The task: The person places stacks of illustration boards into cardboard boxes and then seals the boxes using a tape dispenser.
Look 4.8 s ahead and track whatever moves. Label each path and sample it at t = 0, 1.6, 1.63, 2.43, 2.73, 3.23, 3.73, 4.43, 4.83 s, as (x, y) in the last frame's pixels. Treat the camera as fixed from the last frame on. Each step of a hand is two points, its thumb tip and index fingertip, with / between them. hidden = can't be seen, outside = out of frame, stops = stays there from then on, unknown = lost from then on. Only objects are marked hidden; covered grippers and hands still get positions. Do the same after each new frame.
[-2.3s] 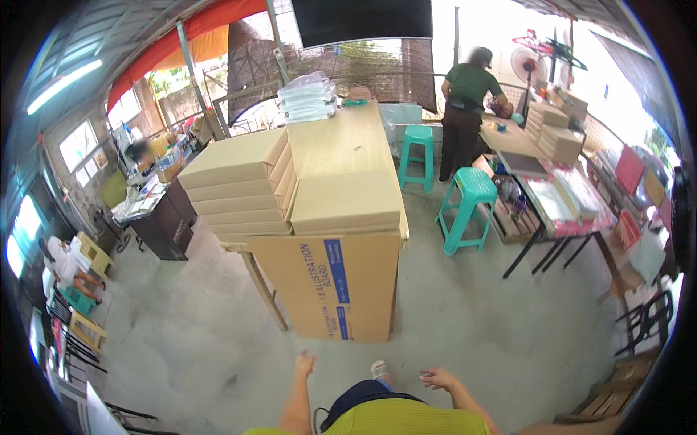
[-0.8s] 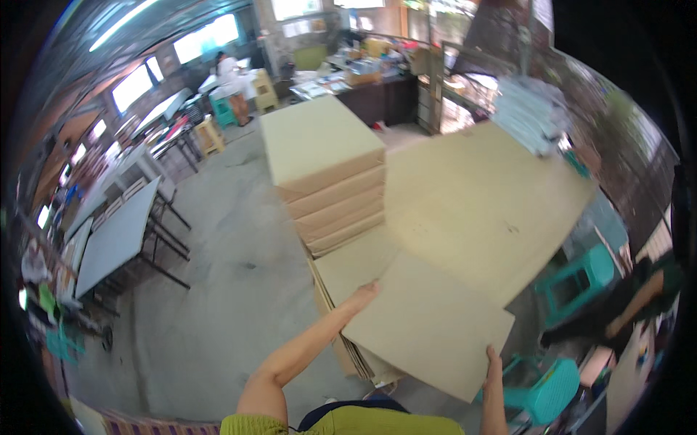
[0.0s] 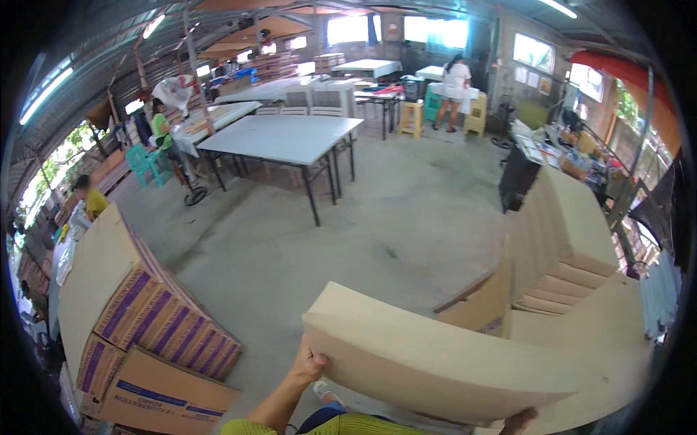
brown paper-wrapped pack of illustration boards: (430, 364) (160, 169) (159, 168) (154, 148) (146, 150) (137, 152) (127, 152) (112, 161) (108, 161)
left hand: (320, 361)/(330, 328) (135, 184)/(136, 193) (135, 182)/(135, 191) (136, 150)/(138, 156) (130, 152)/(132, 158) (124, 153)/(125, 158) (116, 154)/(117, 159) (103, 162)/(103, 167) (100, 162)/(100, 166)
right hand: (522, 406)/(527, 390) (190, 149)/(197, 148) (189, 148)/(195, 148) (176, 135)/(180, 136) (164, 139)/(167, 139) (152, 142)/(156, 142) (140, 144)/(142, 144) (122, 154)/(124, 154) (118, 154)/(119, 153)

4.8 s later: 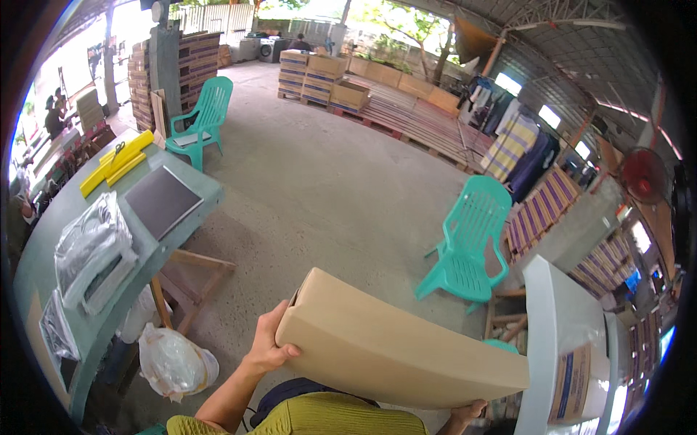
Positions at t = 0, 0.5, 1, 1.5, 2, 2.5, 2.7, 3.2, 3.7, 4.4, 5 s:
brown paper-wrapped pack of illustration boards: (394, 348) (370, 206) (368, 141) (367, 103) (353, 81) (364, 60) (376, 65) (373, 62) (371, 68) (353, 90) (354, 93)
left hand: (294, 353)/(298, 312) (317, 151)/(313, 158) (334, 95)/(330, 104) (345, 74)/(340, 81) (328, 69)/(331, 74) (339, 53)/(342, 56) (346, 44)/(349, 43) (358, 51)/(361, 47) (358, 59)/(358, 58) (348, 82)/(346, 84) (350, 85)/(348, 87)
right hand: (465, 396)/(478, 378) (433, 224)/(439, 220) (404, 140)/(411, 143) (391, 97)/(398, 101) (380, 50)/(373, 48) (364, 61)/(367, 60) (371, 61)/(372, 60) (371, 64)/(372, 65) (372, 66)/(375, 68) (360, 81)/(360, 83) (362, 87)/(365, 89)

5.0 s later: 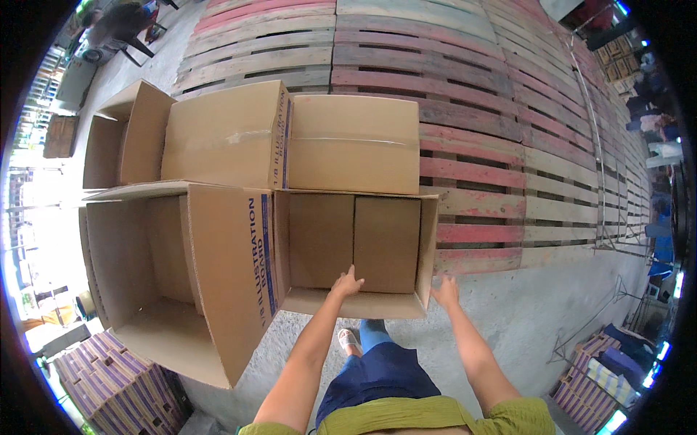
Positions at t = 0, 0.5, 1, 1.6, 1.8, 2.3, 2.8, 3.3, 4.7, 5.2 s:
blue tape dispenser with tape roll: (84, 308) (84, 308) (84, 308) (96, 316) outside (492, 336) (450, 284) (382, 164) (389, 231) (388, 145)
left hand: (363, 280)/(351, 265) (303, 350)/(298, 341) (112, 346)/(100, 351) (110, 364)/(94, 351) outside (391, 330)/(381, 309) (308, 266)/(277, 255) (343, 271)/(315, 256) (377, 264)/(342, 253) (378, 263)/(342, 251)
right hand: (430, 290)/(443, 274) (411, 319)/(417, 305) (178, 392)/(170, 365) outside/(199, 414) outside (491, 337)/(488, 324) (455, 285)/(451, 275) (379, 168)/(376, 162) (382, 245)/(397, 226) (386, 150)/(404, 135)

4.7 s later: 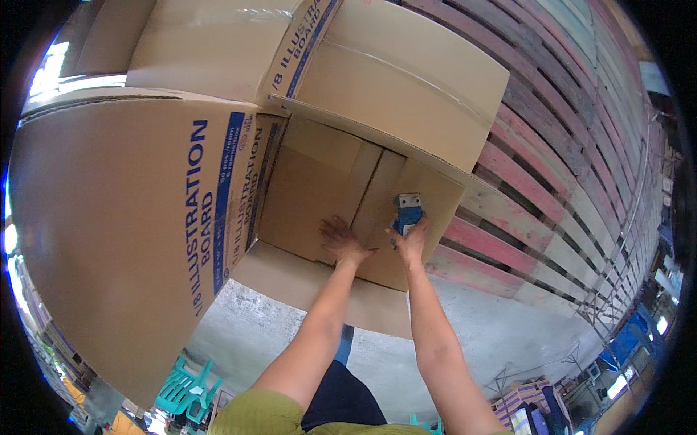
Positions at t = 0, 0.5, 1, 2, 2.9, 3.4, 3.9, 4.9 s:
blue tape dispenser with tape roll: (408, 215) (480, 109) (402, 203) (401, 204) (409, 219) (397, 224) (414, 221) (425, 282)
left hand: (375, 248)/(335, 217) (377, 245)/(336, 215) (346, 264)/(312, 235) (335, 232)/(338, 204) (333, 232)/(343, 207) (294, 186)/(268, 177) (289, 185)/(263, 175) (281, 184)/(257, 175)
right hand: (391, 229)/(421, 212) (469, 112)/(501, 106) (394, 219)/(416, 195) (390, 218)/(415, 192) (402, 239)/(427, 209) (393, 241)/(411, 213) (413, 232)/(429, 213) (426, 285)/(413, 279)

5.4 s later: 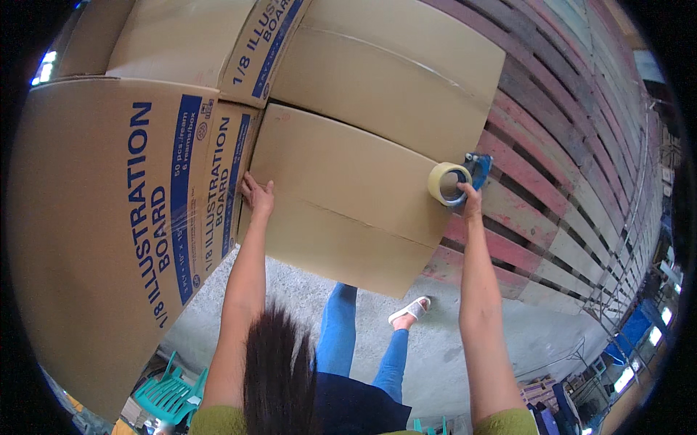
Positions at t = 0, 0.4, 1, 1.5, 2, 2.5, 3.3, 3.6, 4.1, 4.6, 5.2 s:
blue tape dispenser with tape roll: (458, 181) (452, 188) (437, 211) (369, 239) (344, 246) (345, 246) (313, 232) (302, 226) stops
left hand: (272, 182)/(244, 171) (267, 179)/(242, 168) (275, 187)/(251, 177) (280, 198)/(256, 189) (299, 212)/(278, 198) (323, 226)/(329, 232) (271, 204)/(232, 191) (270, 200)/(230, 190) (274, 197)/(236, 185) (280, 213)/(266, 193) (283, 200)/(254, 188)
right hand: (462, 184)/(461, 175) (455, 193)/(459, 178) (438, 214)/(445, 208) (372, 259)/(388, 215) (354, 269)/(344, 242) (354, 268)/(343, 243) (320, 253)/(309, 222) (305, 250)/(297, 216) (309, 247)/(299, 215) stops

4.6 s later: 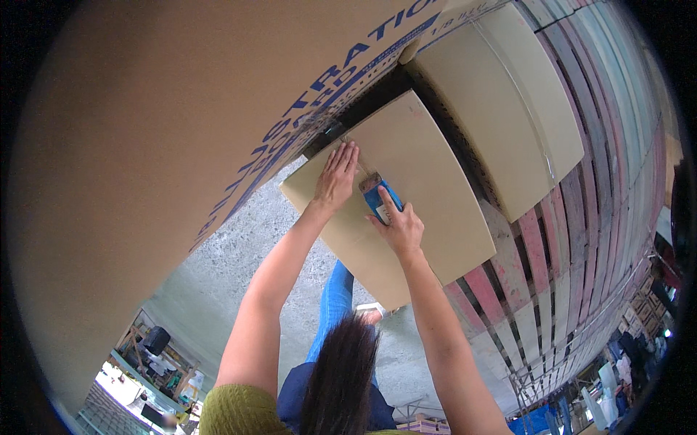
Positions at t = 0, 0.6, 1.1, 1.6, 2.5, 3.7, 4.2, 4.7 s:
blue tape dispenser with tape roll: (380, 198) (382, 199) (380, 199) (379, 201) (440, 299) (444, 308) (423, 356) (408, 390)
left hand: (355, 170)/(357, 145) (365, 160)/(346, 133) (348, 121)/(341, 125) (343, 124)/(330, 123) (355, 208)/(371, 162) (418, 288)/(438, 283) (418, 279)/(430, 269) (410, 271)/(425, 260)
right hand: (373, 217)/(384, 187) (374, 218)/(384, 188) (374, 218)/(384, 193) (368, 219)/(378, 192) (429, 316)/(444, 294) (432, 319)/(442, 302) (411, 355)/(419, 350) (398, 394)/(409, 388)

